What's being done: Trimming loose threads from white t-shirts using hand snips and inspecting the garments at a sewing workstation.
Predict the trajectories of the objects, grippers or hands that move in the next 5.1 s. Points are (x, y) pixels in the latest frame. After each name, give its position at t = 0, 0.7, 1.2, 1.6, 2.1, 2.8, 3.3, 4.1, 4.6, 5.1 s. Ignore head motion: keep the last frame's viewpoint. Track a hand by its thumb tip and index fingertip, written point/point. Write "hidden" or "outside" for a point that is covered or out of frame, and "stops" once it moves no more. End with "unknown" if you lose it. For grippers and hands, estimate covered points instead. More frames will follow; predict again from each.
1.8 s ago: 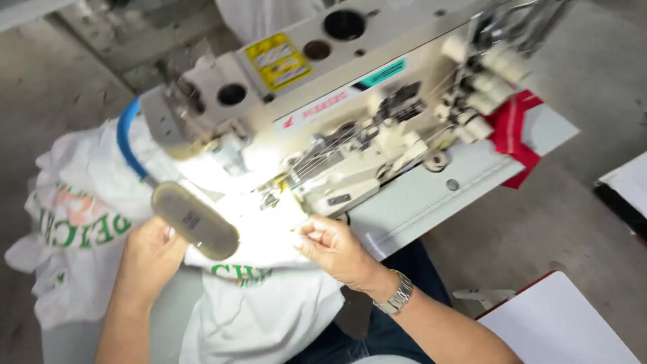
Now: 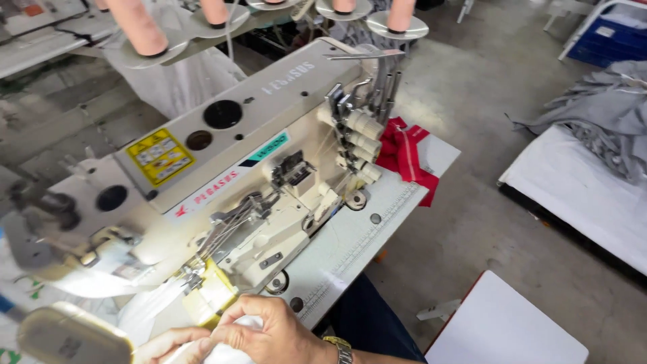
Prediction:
white t-shirt with green print: (207, 344) (211, 354) (216, 346) (220, 347) (222, 350) (222, 341) (229, 341) (208, 340) (200, 347) (194, 349)
right hand: (214, 334)/(223, 330) (226, 311)/(238, 311) (229, 285)/(239, 284) (230, 277)/(240, 276) (229, 269)/(240, 274) (233, 319)/(214, 322) (244, 319)/(237, 321) (232, 319)/(224, 308) (234, 324)/(231, 315) (232, 320)/(236, 319)

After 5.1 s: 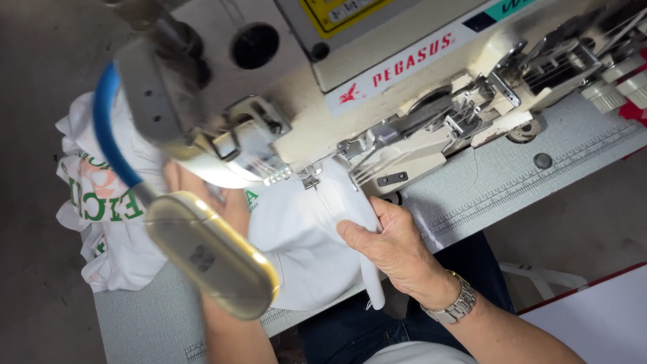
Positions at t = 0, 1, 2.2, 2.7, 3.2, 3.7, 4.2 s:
white t-shirt with green print: (303, 243) (311, 236) (325, 244) (255, 213) (235, 263) (253, 262) (241, 261)
left hand: (217, 174)/(209, 167) (228, 151)/(226, 138) (229, 149)/(229, 136) (215, 113)/(218, 104) (218, 239)/(218, 214) (240, 215)/(242, 199) (228, 244)/(224, 210)
right hand: (341, 225)/(345, 225) (343, 216)/(350, 215) (345, 227)/(336, 220) (243, 271)/(226, 236) (431, 288)/(420, 273) (526, 263)/(525, 248) (533, 177)/(525, 164)

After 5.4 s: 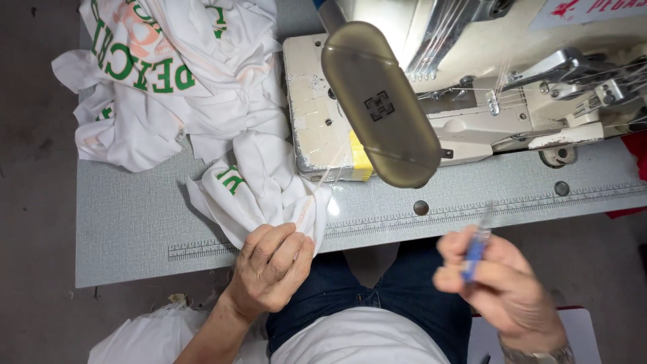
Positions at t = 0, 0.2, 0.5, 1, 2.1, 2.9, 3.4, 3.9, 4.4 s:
white t-shirt with green print: (258, 192) (255, 196) (255, 201) (255, 204) (310, 217) (324, 225) (329, 223) (319, 225) (329, 224)
blue-handled thread snips: (477, 246) (406, 209) (348, 189) (352, 190) (374, 183) (406, 233) (344, 288) (371, 226) (403, 215)
left hand: (304, 240)/(310, 242) (297, 242)/(306, 247) (302, 258)/(310, 257) (304, 265)/(308, 263) (309, 152)/(328, 172) (325, 191)/(334, 200) (307, 172)/(326, 170) (326, 198)/(319, 185) (337, 200)/(336, 183)
right hand: (470, 264)/(458, 237) (411, 229)/(390, 202) (346, 197)/(362, 194) (345, 200)/(366, 202) (346, 206)/(337, 195) (380, 207)/(385, 188) (344, 313)/(341, 276) (359, 234)/(351, 207) (390, 217)/(382, 187)

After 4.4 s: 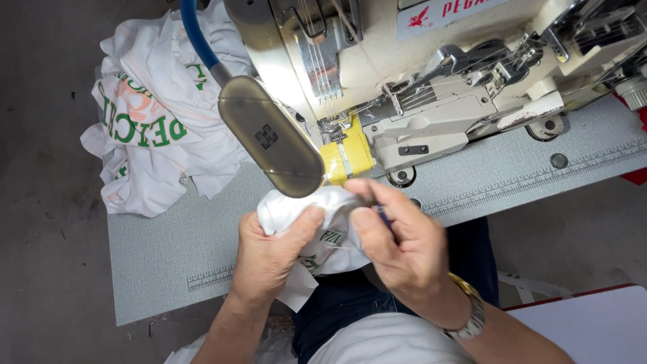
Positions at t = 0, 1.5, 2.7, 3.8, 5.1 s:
white t-shirt with green print: (313, 235) (311, 232) (311, 231) (309, 229) (279, 230)
blue-handled thread snips: (381, 214) (378, 231) (365, 236) (358, 231) (374, 253)
left hand: (316, 211)/(315, 196) (311, 216)/(311, 214) (319, 219)/(317, 211) (319, 220)/(323, 213) (311, 223)/(318, 207)
right hand: (358, 219)/(353, 192) (350, 226)/(345, 220) (339, 237)/(336, 239) (338, 228)/(350, 244) (334, 231)/(334, 220)

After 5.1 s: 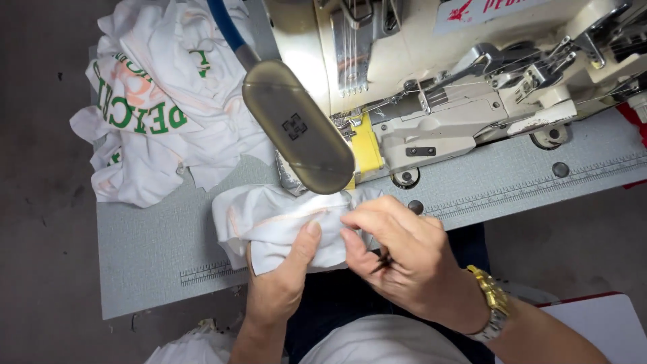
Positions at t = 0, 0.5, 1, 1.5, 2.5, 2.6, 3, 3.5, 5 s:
white t-shirt with green print: (285, 226) (288, 226) (287, 223) (289, 223) (287, 221) (288, 221) (292, 222) (298, 224) (325, 230)
blue-handled thread snips: (384, 255) (381, 235) (389, 237) (383, 232) (364, 227) (365, 226) (363, 227) hidden (396, 186)
left hand: (317, 221)/(324, 205) (336, 233)/(324, 212) (321, 223)/(314, 199) (326, 225)/(313, 210) (315, 216)/(308, 194) (316, 217)/(306, 192) (324, 217)/(315, 195) (326, 219)/(324, 206) (312, 204)/(327, 203)
right hand: (344, 230)/(344, 218) (358, 211)/(354, 218) (348, 224)/(349, 232) (349, 221)/(353, 232) (337, 230)/(334, 221) (335, 227)/(336, 223) (342, 225)/(347, 230) (365, 210)/(361, 222) (393, 199)/(373, 184)

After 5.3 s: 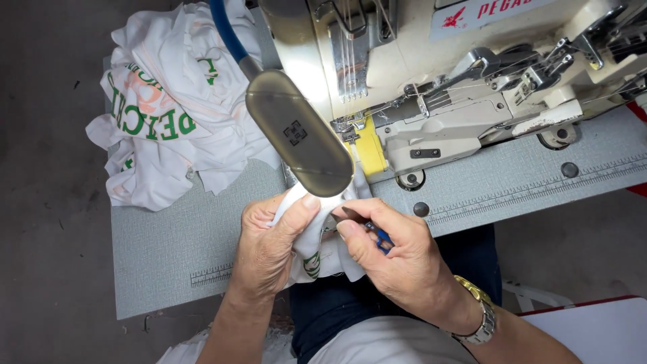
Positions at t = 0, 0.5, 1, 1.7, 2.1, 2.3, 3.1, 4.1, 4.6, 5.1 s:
blue-handled thread snips: (369, 229) (370, 220) (374, 228) (399, 197) (373, 229) (372, 229) (374, 226) (372, 229) (374, 227) (375, 234)
left hand: (315, 199)/(320, 227) (323, 204)/(333, 204) (318, 203)/(329, 196) (327, 216)/(332, 201) (330, 223)/(330, 211) (331, 223)/(331, 208) (339, 226)/(333, 222) (319, 211)/(331, 218) (328, 212)/(334, 219) (322, 211)/(328, 226)
right hand: (343, 231)/(337, 213) (346, 222)/(339, 209) (348, 232)/(341, 214) (374, 208)/(370, 212) (348, 232)/(341, 218) (348, 232)/(339, 218) (352, 228)/(342, 221) (347, 233)/(342, 218) (351, 226)/(346, 217) (353, 233)/(348, 225)

